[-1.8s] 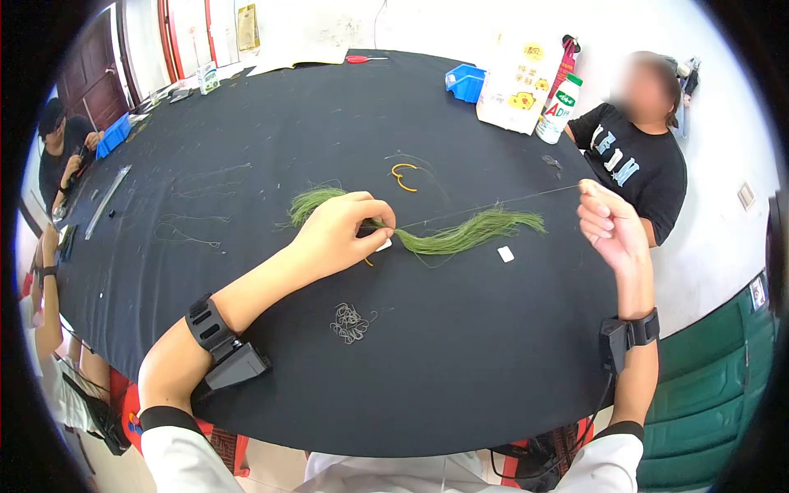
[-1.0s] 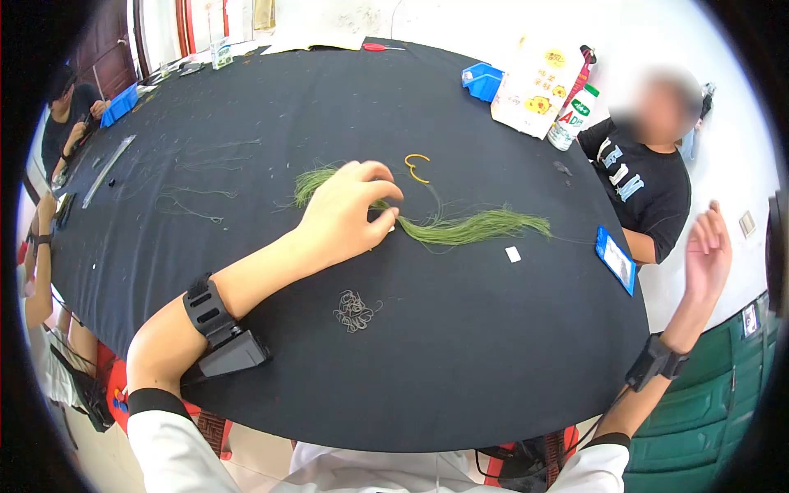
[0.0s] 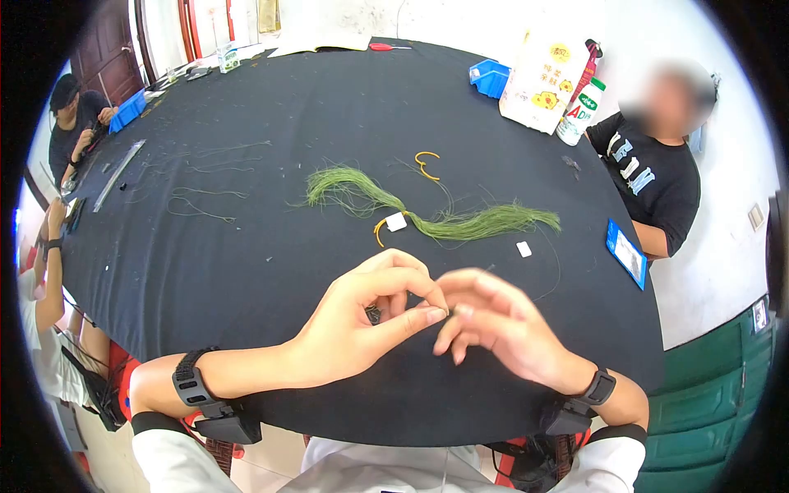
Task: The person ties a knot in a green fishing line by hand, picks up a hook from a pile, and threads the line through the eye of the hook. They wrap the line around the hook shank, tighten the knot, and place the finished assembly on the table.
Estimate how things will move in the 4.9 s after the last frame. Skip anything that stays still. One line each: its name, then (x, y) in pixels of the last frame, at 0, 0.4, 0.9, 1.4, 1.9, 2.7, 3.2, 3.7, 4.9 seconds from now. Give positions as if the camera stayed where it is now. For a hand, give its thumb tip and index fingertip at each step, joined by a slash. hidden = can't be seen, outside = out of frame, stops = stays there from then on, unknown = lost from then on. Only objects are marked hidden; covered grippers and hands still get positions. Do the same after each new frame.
single strand of green fishing line: (552, 283) (544, 290) (435, 309) (439, 324) (446, 322) (440, 309) (436, 326) (440, 326) (445, 316)
left hand: (429, 318)/(435, 312) (421, 300)/(426, 294) (404, 273)/(409, 271) (423, 302)/(427, 293) (403, 286)/(400, 278) (418, 303)/(417, 301) (430, 308)/(428, 307) (431, 311)/(432, 307) (422, 320)/(432, 310)
right hand: (464, 308)/(437, 286) (445, 337)/(435, 346) (451, 335)/(445, 343) (454, 311)/(444, 273) (451, 302)/(444, 313) (449, 307)/(438, 311) (441, 325)/(423, 325) (451, 320)/(434, 319) (457, 319)/(457, 317)

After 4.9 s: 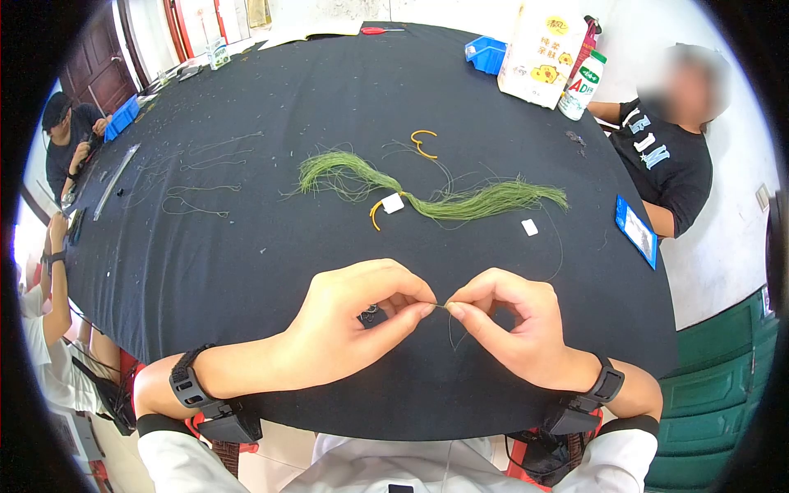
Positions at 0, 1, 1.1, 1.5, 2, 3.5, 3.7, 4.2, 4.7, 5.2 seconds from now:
single strand of green fishing line: (443, 307) (440, 315) (440, 315) (437, 322) (438, 324) (489, 325) (504, 326) (498, 348) (467, 308) (469, 294)
left hand: (418, 312)/(428, 300) (419, 321)/(427, 311) (418, 323)/(428, 312) (417, 328)/(426, 317) (417, 332)/(429, 319) (449, 318)/(458, 319) (467, 317)/(477, 321) (467, 341)/(475, 342) (437, 323)/(444, 323) (434, 319)/(438, 319)
right hand: (456, 310)/(456, 308) (448, 318)/(446, 311) (449, 319)/(446, 311) (442, 325)/(433, 324) (447, 324)/(435, 329) (536, 247)/(532, 241) (507, 303)/(495, 293) (503, 317)/(496, 308) (492, 304)/(494, 294) (501, 294)/(500, 287)

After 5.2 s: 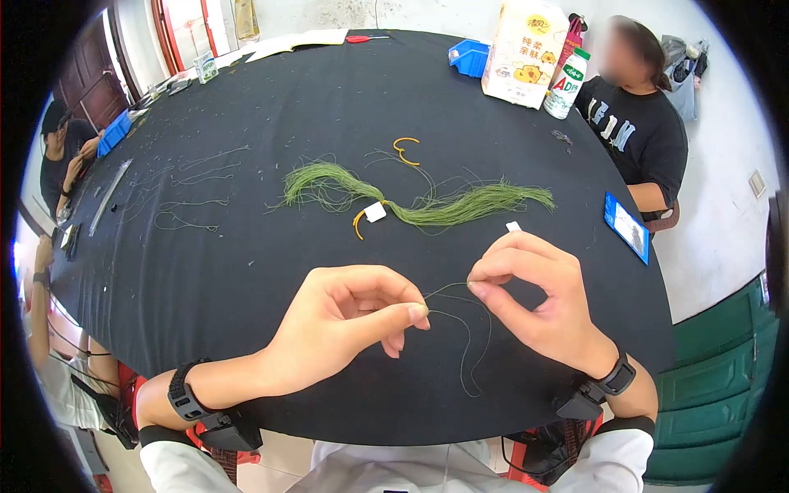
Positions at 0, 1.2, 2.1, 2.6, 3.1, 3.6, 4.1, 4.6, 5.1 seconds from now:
single strand of green fishing line: (449, 287) (439, 319) (446, 331) (443, 315) (447, 331) (454, 341) (452, 340) (443, 315) (445, 304)
left hand: (416, 312)/(420, 312) (411, 316)/(420, 313) (415, 325)/(422, 327) (419, 333)/(429, 341) (422, 336)/(429, 336) (424, 339)/(434, 339) (421, 343)/(429, 336) (423, 339)/(430, 333) (426, 331)/(433, 325)
right hand: (480, 287)/(479, 280) (465, 318)/(463, 309) (458, 336)/(453, 320) (459, 348)/(455, 333) (465, 329)/(454, 306) (433, 357)/(419, 345) (465, 316)/(447, 307) (456, 341)/(450, 329) (456, 334)/(450, 321)

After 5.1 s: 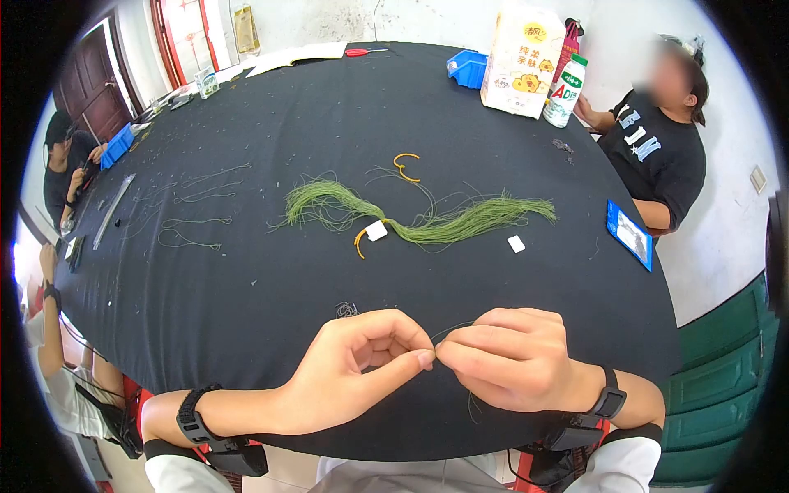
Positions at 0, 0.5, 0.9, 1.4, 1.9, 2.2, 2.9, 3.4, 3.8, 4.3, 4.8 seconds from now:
single strand of green fishing line: (444, 334) (443, 332) (442, 337) (442, 340) (440, 331) (440, 339) (445, 339) (450, 338) (444, 348) (445, 297) (455, 314)
small metal fishing hook: hidden hidden (427, 341) (431, 342) (427, 334) (429, 339) (431, 338) (440, 357) (442, 364) hidden hidden
left hand: (424, 362)/(431, 355) (428, 359)/(432, 352) (414, 350)/(416, 343) (420, 348)/(425, 343) (413, 342)/(414, 334) (410, 347)/(413, 336) (414, 346)/(419, 335) (417, 364)/(430, 351) (417, 370)/(430, 354) (414, 357)/(424, 347) (419, 358)/(428, 351)
right hand: (456, 362)/(449, 351) (455, 358)/(450, 345) (469, 340)/(464, 340) (462, 340)/(453, 347) (447, 363)/(434, 372) (446, 376)/(443, 368) (441, 379)/(440, 362) (467, 348)/(465, 327) (458, 344)/(454, 328) (442, 370)/(433, 358) (472, 382)/(450, 361)

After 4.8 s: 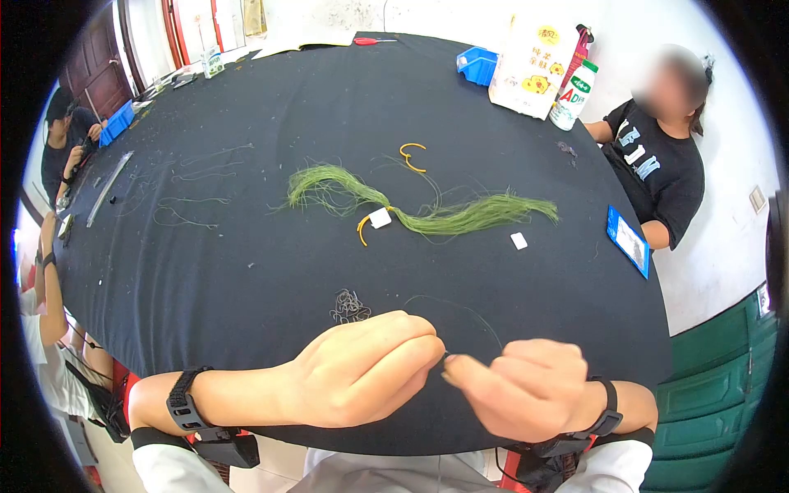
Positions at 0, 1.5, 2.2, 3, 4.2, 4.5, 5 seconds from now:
single strand of green fishing line: (462, 309) (452, 352) (472, 323) (457, 355) (472, 329) (451, 360) (462, 344)
left hand: (421, 354)/(433, 347) (419, 366)/(437, 355) (416, 363)/(429, 351) (423, 373)/(440, 367) (418, 365)/(434, 360) (421, 367)/(439, 366) (419, 359)/(435, 353)
right hand: (475, 380)/(456, 358) (467, 345)/(458, 331) (443, 386)/(437, 379) (467, 344)/(469, 325) (476, 378)/(468, 364) (467, 351)/(461, 334) (460, 393)/(449, 382)

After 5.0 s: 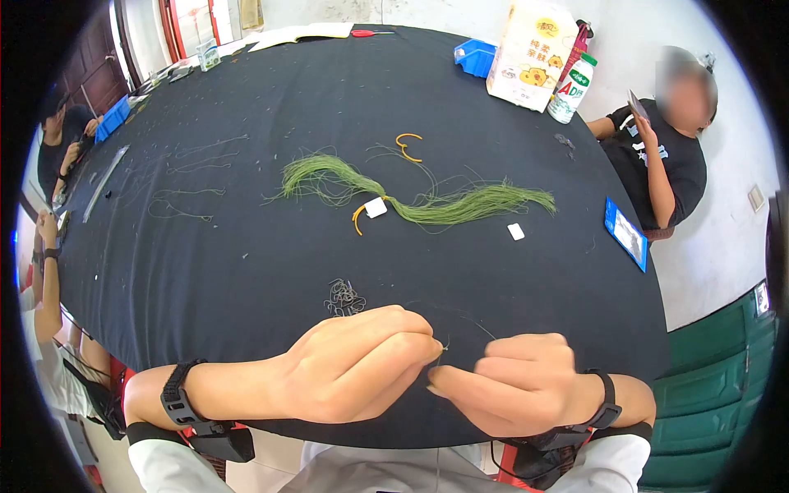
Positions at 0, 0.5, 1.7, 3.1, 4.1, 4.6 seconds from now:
single strand of green fishing line: (459, 333) (454, 348) (464, 321) (441, 324) (445, 327) (440, 333)
small metal fishing hook: (444, 348) (447, 360) (422, 308) (438, 330) (429, 326) (434, 333)
left hand: (415, 348)/(431, 342) (416, 353)/(430, 351) (395, 316)/(398, 309) (421, 336)/(422, 324) (409, 331)/(411, 323) (413, 337)/(419, 329)
right hand: (456, 383)/(446, 371) (469, 341)/(472, 325) (503, 281)/(499, 281) (471, 335)/(460, 319) (472, 335)/(469, 332) (452, 345)/(444, 312)

